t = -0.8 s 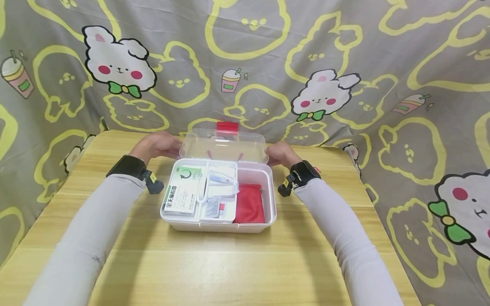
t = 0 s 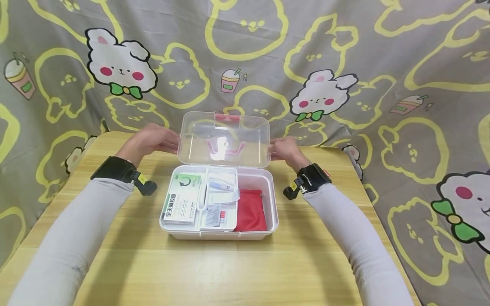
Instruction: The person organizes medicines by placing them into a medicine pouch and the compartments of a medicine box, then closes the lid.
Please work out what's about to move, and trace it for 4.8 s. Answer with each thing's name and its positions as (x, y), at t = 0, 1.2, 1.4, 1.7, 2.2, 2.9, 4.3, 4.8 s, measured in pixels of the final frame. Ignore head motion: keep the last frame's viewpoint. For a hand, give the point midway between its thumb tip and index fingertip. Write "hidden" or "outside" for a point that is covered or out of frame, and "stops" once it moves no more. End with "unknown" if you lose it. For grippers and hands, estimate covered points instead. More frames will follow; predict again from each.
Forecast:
white medicine box with clear hinged lid: (221, 181) (228, 159) (229, 156) (230, 159) (229, 168) (227, 171) stops
left hand: (180, 139) (180, 112) (181, 114) (177, 121) (177, 135) (179, 156) (216, 158) (224, 179)
right hand: (269, 145) (284, 114) (283, 113) (287, 121) (280, 141) (275, 153) (263, 161) (240, 180)

